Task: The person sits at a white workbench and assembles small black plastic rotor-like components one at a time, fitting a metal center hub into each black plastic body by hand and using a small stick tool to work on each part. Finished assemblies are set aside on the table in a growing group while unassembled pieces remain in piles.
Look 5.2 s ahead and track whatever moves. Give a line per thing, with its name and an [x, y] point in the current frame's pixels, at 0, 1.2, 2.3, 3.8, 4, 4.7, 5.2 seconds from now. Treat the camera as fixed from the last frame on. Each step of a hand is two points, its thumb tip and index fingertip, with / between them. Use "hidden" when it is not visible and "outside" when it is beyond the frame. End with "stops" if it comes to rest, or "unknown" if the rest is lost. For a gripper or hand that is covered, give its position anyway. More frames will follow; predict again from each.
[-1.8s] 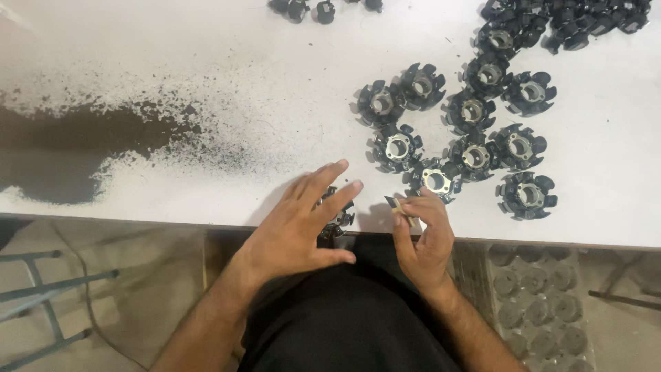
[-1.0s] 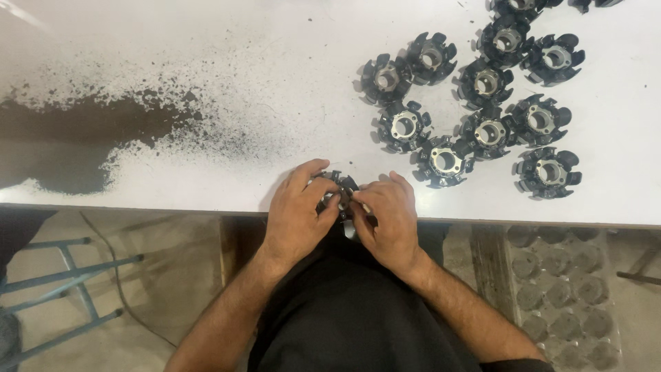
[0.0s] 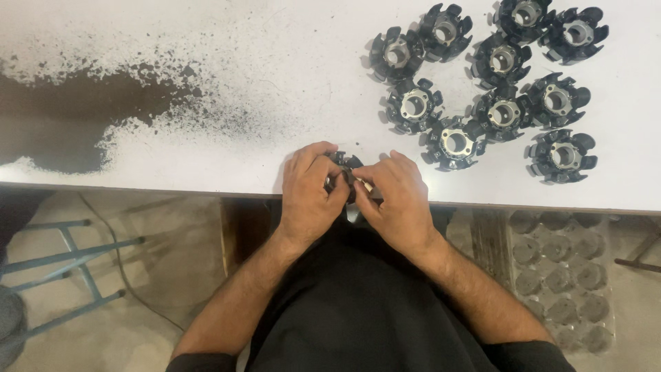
left hand: [342, 178]/[337, 176] [344, 180]/[341, 172] [321, 164]/[314, 157] [328, 164]/[329, 156] stops

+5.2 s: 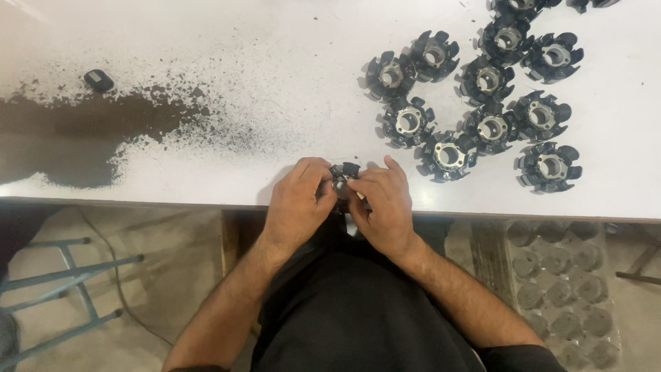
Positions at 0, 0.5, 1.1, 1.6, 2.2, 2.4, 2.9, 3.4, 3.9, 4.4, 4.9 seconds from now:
small blade with taped handle: [356, 191] [381, 187] [407, 176] stops
black rotor with metal hub: [343, 186] [347, 183] [413, 118] [411, 126] [409, 129] [411, 129] [477, 128] [621, 126] outside stops
black rotor with metal hub: [390, 76] [390, 76] [390, 76] [390, 76] [390, 76] [390, 76] [390, 76] [390, 76] [388, 74] [440, 47] [519, 22]
black rotor with metal hub: [434, 56] [434, 56] [434, 56] [434, 56] [434, 56] [434, 56] [434, 56] [434, 56] [434, 56] [434, 59] [509, 33]
black rotor with metal hub: [408, 122] [408, 122] [408, 122] [405, 136] [405, 138] [406, 139] [471, 138] [613, 133] outside stops
black rotor with metal hub: [449, 156] [449, 156] [445, 157] [477, 176] [584, 163] [565, 105] [579, 122] outside outside stops
black rotor with metal hub: [492, 127] [492, 127] [492, 127] [492, 127] [492, 127] [492, 127] [492, 127] [612, 136] outside stops
black rotor with metal hub: [487, 80] [487, 80] [487, 80] [487, 80] [487, 80] [487, 80] [487, 80] [487, 80] [487, 80] [480, 81] outside
black rotor with metal hub: [541, 115] [541, 115] [541, 115] [541, 115] [541, 115] [541, 115] [562, 125] [660, 175] outside stops
black rotor with metal hub: [549, 166] [549, 166] [549, 166] [549, 166] [570, 164] [555, 109] [571, 123] outside outside stops
black rotor with metal hub: [554, 57] [554, 57] [554, 57] [554, 57] [554, 57] [554, 57] [554, 57] [554, 57] [553, 54] [489, 74] outside
black rotor with metal hub: [507, 39] [507, 39] [507, 39] [507, 39] [507, 39] [507, 39] [507, 39] [507, 39] [507, 39] [507, 39] [514, 24]
black rotor with metal hub: hidden [518, 0] [518, 0] [518, 0] [518, 0] [518, 0] [518, 0] [518, 0] [518, 0] [518, 0] [573, 6]
left hand: [327, 182]/[327, 175] [327, 178]/[316, 157] [419, 151]/[413, 85] [398, 160]/[430, 107] [404, 161]/[428, 108] [407, 162]/[430, 108] [467, 168]/[491, 102] [607, 159]/outside [404, 101]/[393, 46] [440, 83]/[448, 22] [505, 65]/outside
right hand: [354, 192]/[353, 183] [374, 181]/[378, 175] [424, 172]/[448, 154] [443, 199]/[468, 186] [530, 166]/[566, 155] [520, 126]/[554, 124] [540, 139]/[571, 135] [636, 170]/outside [523, 87]/[555, 62] [454, 111]/[481, 79] [564, 13]/[599, 1]

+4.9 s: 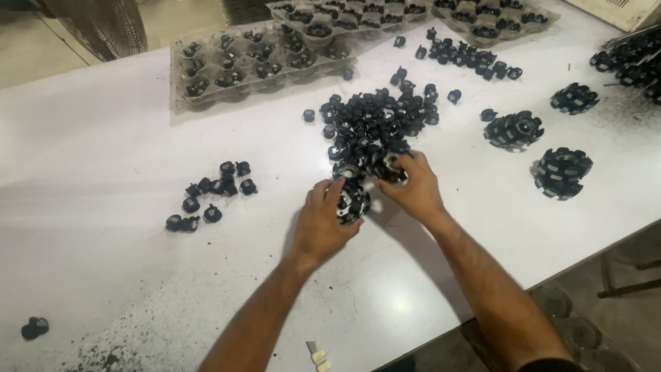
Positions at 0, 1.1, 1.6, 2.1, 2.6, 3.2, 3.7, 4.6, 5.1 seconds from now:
small blade with taped handle: [318, 356] [318, 356] [306, 344] [318, 320] [355, 285] [337, 305] [329, 330] outside outside
black rotor with metal hub: [348, 202] [475, 175] hidden hidden hidden hidden hidden hidden hidden
black rotor with metal hub: [348, 207] [472, 181] hidden hidden hidden hidden hidden hidden hidden
black rotor with metal hub: [388, 169] [533, 175] hidden hidden hidden hidden hidden hidden hidden
black rotor with metal hub: [393, 163] [542, 169] hidden hidden hidden hidden hidden hidden hidden
black rotor with metal hub: [351, 196] [467, 186] hidden hidden hidden hidden hidden hidden hidden
black rotor with metal hub: [382, 169] [525, 180] hidden hidden hidden hidden hidden hidden hidden
small black coil bobbin: [35, 328] [35, 328] [35, 328] [35, 328] [35, 328] [168, 332] [262, 336] [292, 362] [293, 363]
left hand: [358, 226]/[338, 183] [426, 227]/[421, 185] outside [309, 268]/[306, 241] outside [197, 316]/[195, 290] [262, 351]/[257, 326] outside/[284, 370] outside
right hand: [376, 181]/[391, 167] [489, 226]/[510, 211] [323, 347]/[324, 330] [339, 319]/[340, 307] [368, 290]/[374, 278] [350, 305]/[352, 291] [336, 328]/[336, 322] [332, 371]/[329, 356] outside

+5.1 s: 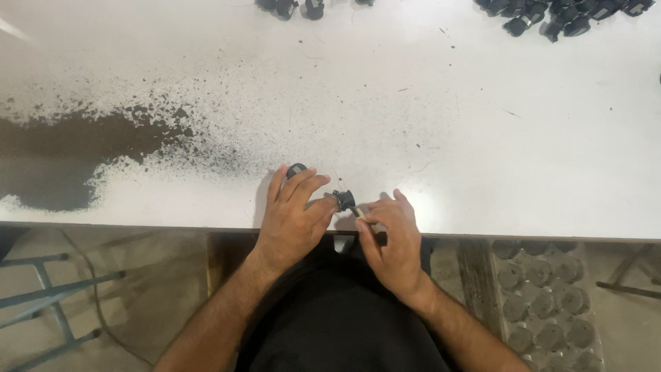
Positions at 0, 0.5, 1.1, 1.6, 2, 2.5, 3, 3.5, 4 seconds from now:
small blade with taped handle: [360, 215] [352, 216] [352, 218] [352, 218] [350, 221] [362, 207] [362, 188] [359, 196] [358, 198]
small black coil bobbin: [344, 199] [346, 201] [346, 202] [346, 201] [345, 201] [345, 200] [343, 203] [341, 212] [344, 216]
right hand: [361, 222]/[368, 217] [349, 222]/[354, 211] [348, 222]/[352, 212] [352, 223]/[355, 216] [351, 224]/[352, 220] [362, 218]/[358, 219] [346, 218]/[354, 195] [344, 228]/[349, 206] [344, 231]/[349, 210]

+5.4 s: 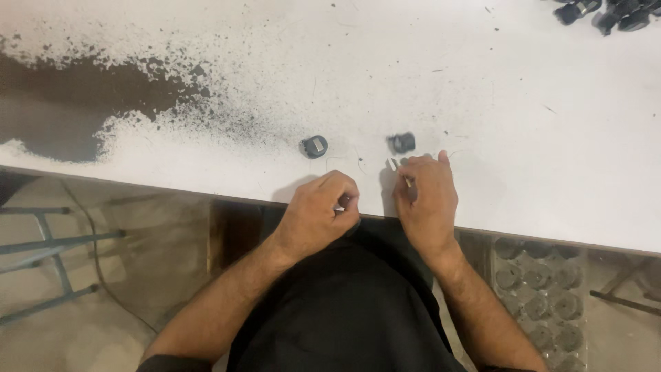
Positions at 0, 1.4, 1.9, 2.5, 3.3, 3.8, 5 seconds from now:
small blade with taped handle: [401, 173] [396, 171] [387, 183] [377, 222] [470, 165] [380, 180] [368, 216]
small black coil bobbin: [315, 147] [315, 147] [315, 147] [315, 147] [315, 147] [359, 194] [359, 194]
small black coil bobbin: hidden [367, 195] [372, 202] [374, 206] [469, 121] [547, 55] [547, 55]
left hand: [354, 201]/[350, 195] [359, 200]/[375, 188] [359, 230]/[357, 189] [360, 216]/[358, 209] [316, 172]/[308, 138] [361, 205]/[360, 176] [348, 206]/[347, 204]
right hand: [400, 179]/[402, 170] [385, 215]/[390, 183] [368, 216]/[381, 193] [374, 229]/[380, 222] [465, 171]/[470, 164] [362, 218]/[371, 186] [362, 217]/[367, 211]

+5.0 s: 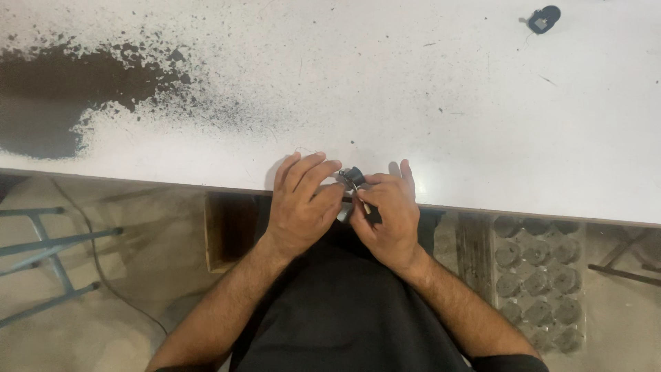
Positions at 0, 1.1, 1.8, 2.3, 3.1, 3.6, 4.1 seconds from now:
small blade with taped handle: [362, 199] [356, 201] [368, 160] [366, 164] [365, 211] [361, 205] [463, 116]
small black coil bobbin: [352, 178] [350, 180] [350, 178] [351, 181] [357, 185] [355, 185] [513, 40]
left hand: [342, 191]/[340, 188] [340, 192]/[341, 185] [330, 178]/[332, 169] [335, 190]/[338, 183] [341, 194]/[336, 192] [340, 194]/[335, 192] outside
right hand: [356, 201]/[361, 195] [357, 203]/[359, 202] [350, 192]/[358, 167] [348, 198]/[357, 174] [359, 212]/[364, 204] [357, 209]/[359, 204] [466, 121]/[471, 113]

